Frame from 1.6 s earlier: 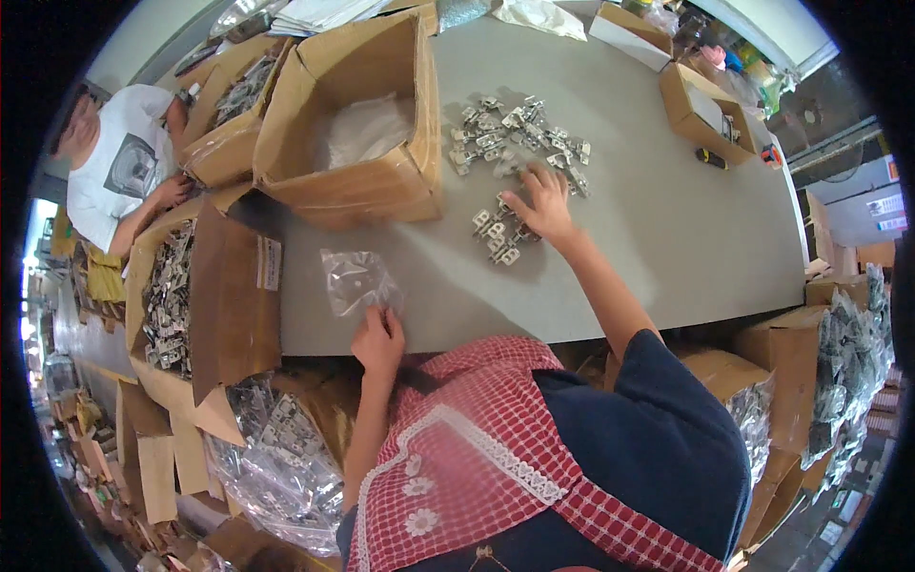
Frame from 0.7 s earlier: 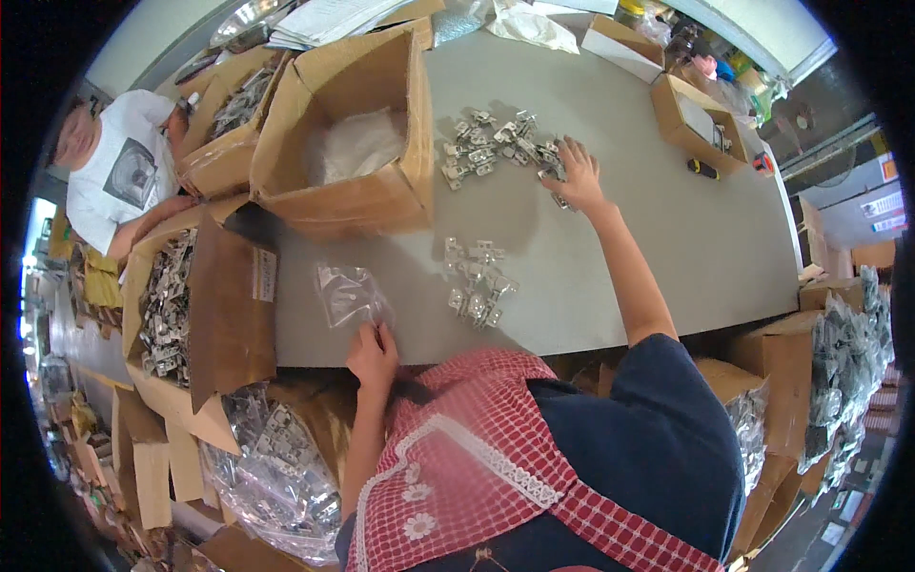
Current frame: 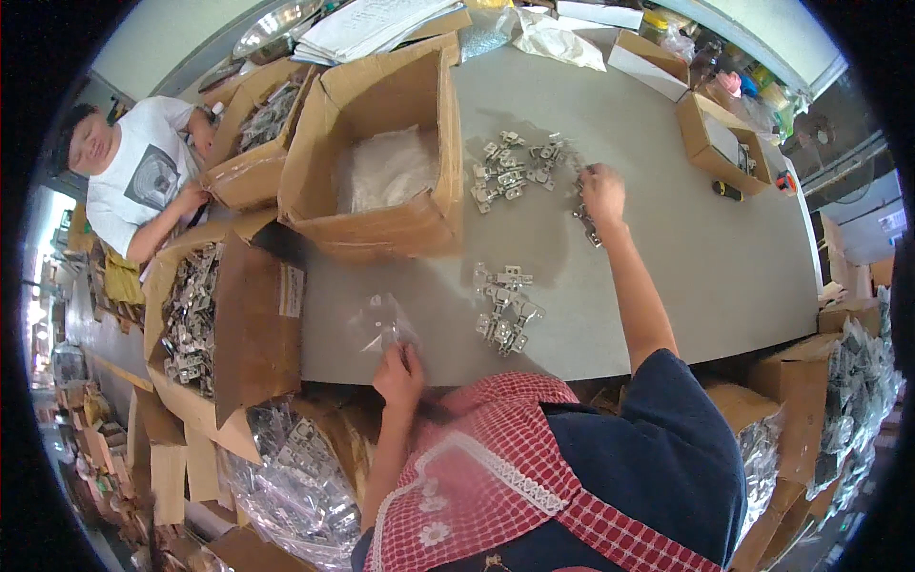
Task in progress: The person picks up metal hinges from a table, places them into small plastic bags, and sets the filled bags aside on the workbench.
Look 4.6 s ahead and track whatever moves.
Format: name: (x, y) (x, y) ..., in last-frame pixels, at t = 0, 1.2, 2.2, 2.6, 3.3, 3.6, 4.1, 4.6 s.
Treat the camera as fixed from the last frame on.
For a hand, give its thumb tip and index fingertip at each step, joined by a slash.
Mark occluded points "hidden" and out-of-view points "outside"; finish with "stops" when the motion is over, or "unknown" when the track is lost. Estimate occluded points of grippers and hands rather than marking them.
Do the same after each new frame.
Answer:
clear plastic zip bag: (383, 325) (378, 325) (374, 294) (399, 278) (400, 283) (407, 287) (390, 289) (383, 304)
metal hinge: hidden hidden (562, 242) (554, 245) (531, 256) (547, 249) (480, 335) (446, 338)
bunch of metal hinges: (535, 154) (552, 117) (558, 126) stops
left hand: (409, 349)/(402, 348) (412, 350)/(406, 351) (393, 336)/(389, 318) (404, 322)/(400, 300) (417, 331)/(412, 313) (416, 330)/(409, 313) (418, 324)/(409, 309) (420, 345)/(408, 323)
right hand: (583, 176)/(590, 172) (569, 144)/(553, 113) (547, 279)/(547, 246) (545, 278)/(548, 245) (544, 279)/(537, 262) (555, 266)/(556, 247) (479, 326)/(477, 322) (449, 337)/(444, 326)

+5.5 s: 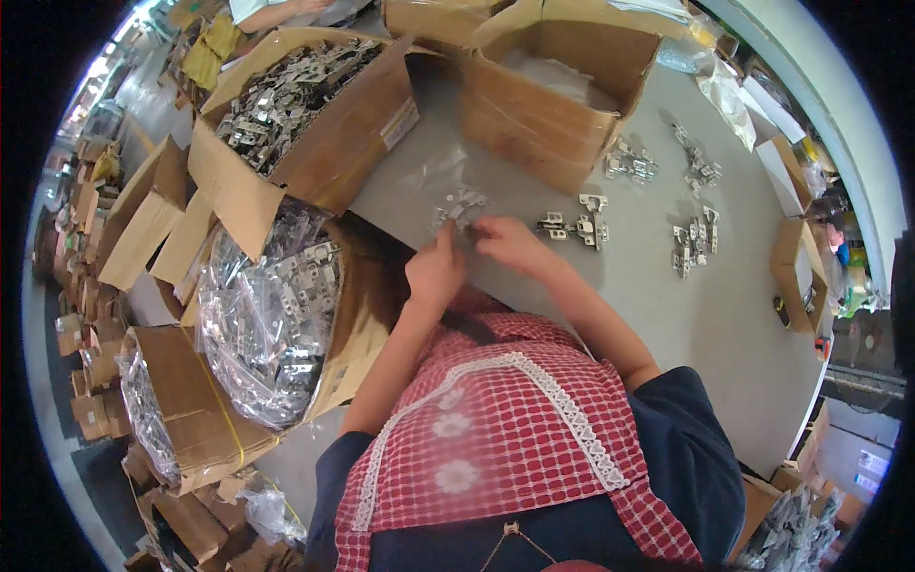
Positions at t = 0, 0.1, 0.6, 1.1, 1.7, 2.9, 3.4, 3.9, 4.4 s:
metal hinge: (459, 207) (458, 203) (434, 185) (437, 185) (432, 188) hidden hidden hidden hidden
pair of metal hinges: (563, 226) (563, 226) (563, 227) (564, 240) (529, 253) (444, 191) hidden hidden hidden
metal hinge: (593, 219) (593, 219) (593, 219) (593, 219) (593, 219) (593, 219) (551, 249) (498, 243) (493, 245)
left hand: (456, 250)/(448, 218) (457, 249)/(449, 218) (447, 261)/(438, 232) (453, 257)/(446, 228) (445, 263)/(430, 259) (464, 261)/(454, 255) (461, 262)/(450, 257) (468, 258)/(456, 252) (468, 265)/(458, 259)
right hand: (486, 254)/(471, 236) (482, 254)/(466, 236) (561, 236)/(558, 219) (569, 217)/(564, 212) (541, 270)/(546, 262) (497, 243)/(482, 227) (572, 269)/(579, 257) (507, 255)/(514, 240) (505, 261)/(512, 246)

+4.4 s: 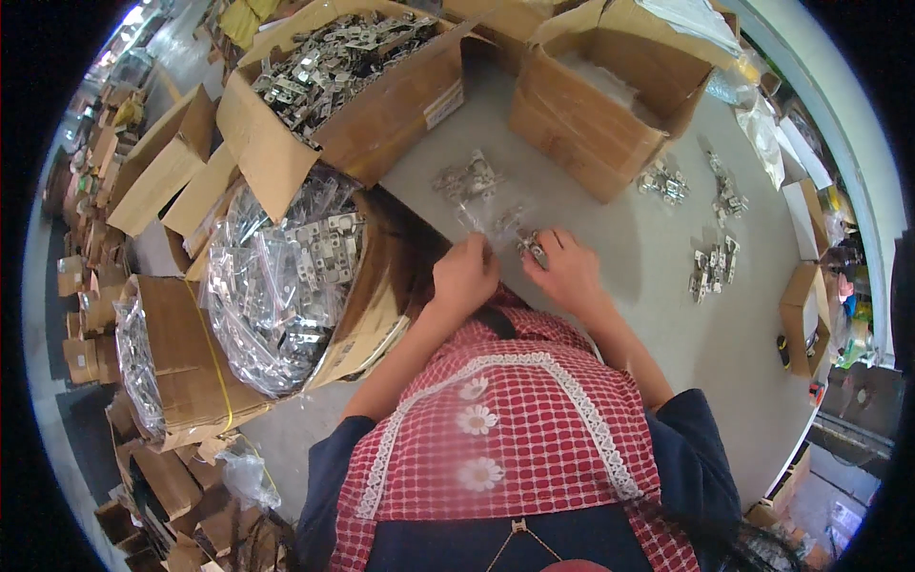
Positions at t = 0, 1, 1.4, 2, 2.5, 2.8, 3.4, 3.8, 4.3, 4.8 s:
clear plastic zip bag: (480, 196) (484, 200) (489, 200) (485, 220) (476, 249) (172, 310) hidden hidden hidden hidden
clear plastic zip bag: hidden hidden hidden hidden hidden hidden hidden hidden (624, 91) (632, 134)
left hand: (492, 257)/(483, 249) (484, 258)/(479, 263) (485, 255)/(490, 254) (487, 270)/(485, 279) (416, 263)/(418, 270) (135, 338)/(142, 349) (386, 54)/(389, 62) (598, 92)/(607, 77) (625, 89)/(610, 85) (612, 236)/(653, 186)
right hand: (531, 258)/(540, 244) (521, 258)/(512, 231) (499, 256)/(498, 264) (512, 255)/(518, 265) (537, 231)/(536, 231) (587, 218)/(585, 216) (567, 227)/(569, 234) (563, 235)/(565, 227) (560, 235)/(560, 224) (640, 204)/(627, 186)

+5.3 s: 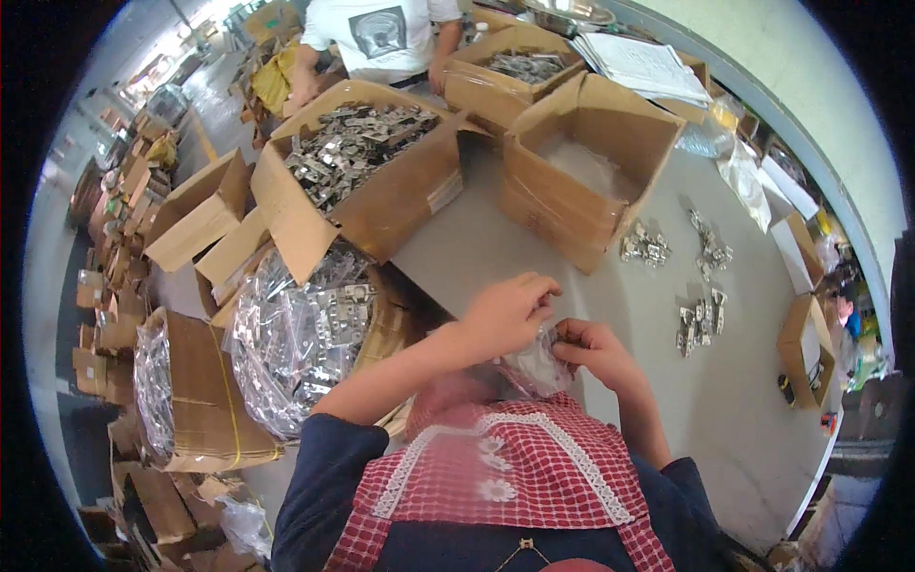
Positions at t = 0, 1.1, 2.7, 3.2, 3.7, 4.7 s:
clear plastic zip bag: (536, 357) (515, 302) (533, 281) (498, 282) (506, 268) (500, 272)
metal hinge: (685, 332) (685, 332) (540, 301) (505, 283) (497, 248) (487, 252)
pair of metal hinges: (702, 320) (702, 320) (702, 320) (702, 320) (702, 320) (529, 336)
left hand: (547, 315)/(554, 292) (535, 333)/(528, 324) (523, 333)/(521, 314) (497, 325)/(496, 301) (488, 317)/(487, 288) (491, 323)/(488, 301)
right hand: (555, 346)/(553, 347) (564, 322)/(556, 297) (546, 341)/(544, 334) (530, 343)/(516, 317) (518, 336)/(501, 309) (552, 337)/(546, 340)

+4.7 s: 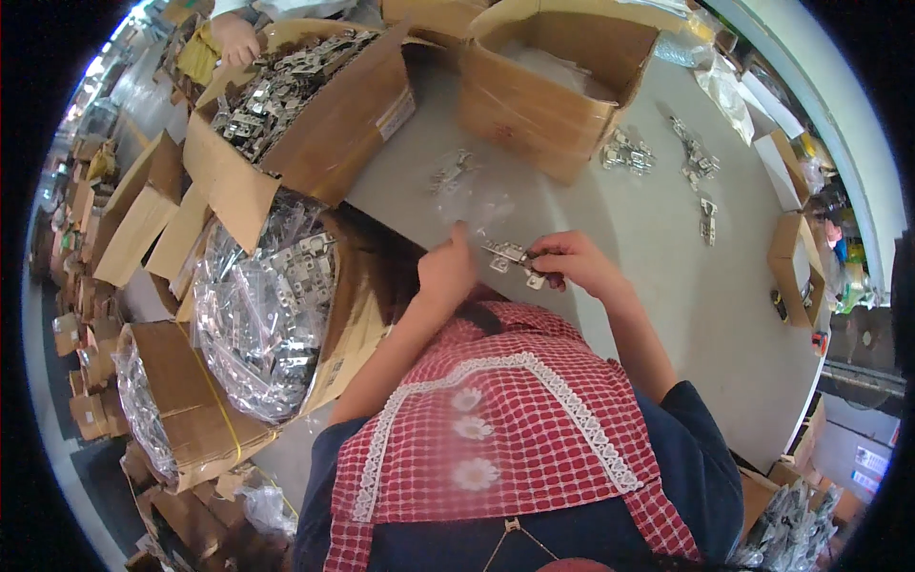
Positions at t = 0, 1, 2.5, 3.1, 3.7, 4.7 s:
pair of metal hinges: (516, 263) (471, 185) hidden hidden hidden hidden
metal hinge: (708, 220) (708, 220) (519, 254) (483, 223) hidden hidden
left hand: (467, 250)/(460, 226) (475, 262)/(466, 225) (478, 259)/(464, 250) (470, 262)/(457, 262) (487, 268)/(476, 256) (477, 261)/(481, 273)
right hand: (540, 259)/(532, 263) (674, 208)/(687, 194) (521, 277)/(539, 267) (497, 268)/(486, 258) (501, 267)/(476, 242) (487, 257)/(489, 267)

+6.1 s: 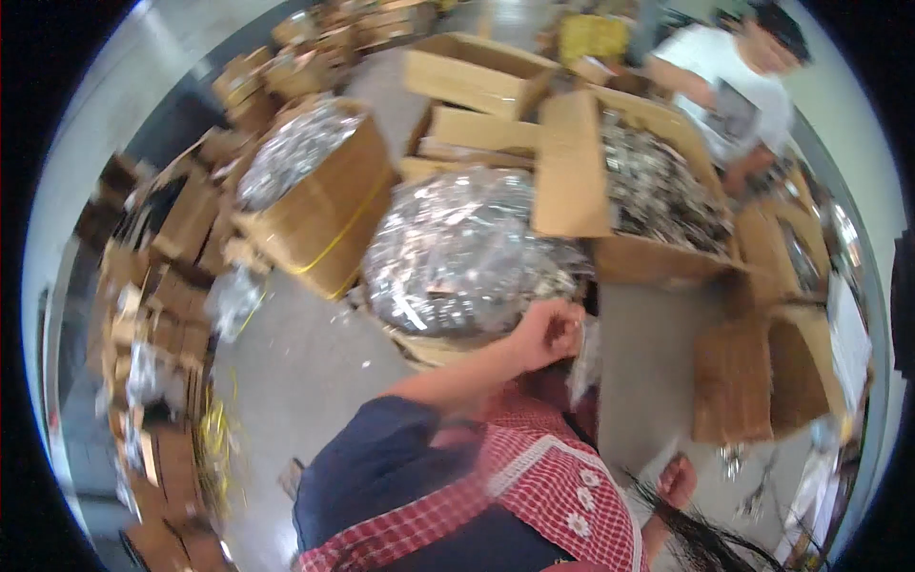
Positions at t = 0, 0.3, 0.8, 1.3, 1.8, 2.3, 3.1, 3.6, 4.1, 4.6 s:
clear plastic zip bag: (585, 357) (369, 167) hidden hidden hidden hidden hidden hidden hidden hidden
clear plastic zip bag: hidden hidden hidden hidden hidden hidden (746, 418) (746, 387) (676, 410) (633, 421)
left hand: (572, 315)/(564, 325) (309, 149)/(309, 162) (601, 195)/(601, 207) (749, 374)/(756, 370) (724, 381)/(722, 371) (779, 361)/(774, 357) (615, 403)/(626, 394) (742, 378)/(774, 340) (676, 400)/(687, 383) (656, 441)/(636, 449)
right hand: (683, 460)/(680, 469) (676, 452)/(678, 461) (663, 449)/(659, 449) (655, 454)/(651, 451) (651, 449)/(653, 446) (756, 452)/(761, 445) (739, 413)/(746, 413) (740, 424)/(739, 394) (687, 436)/(690, 429) (645, 451)/(644, 454)

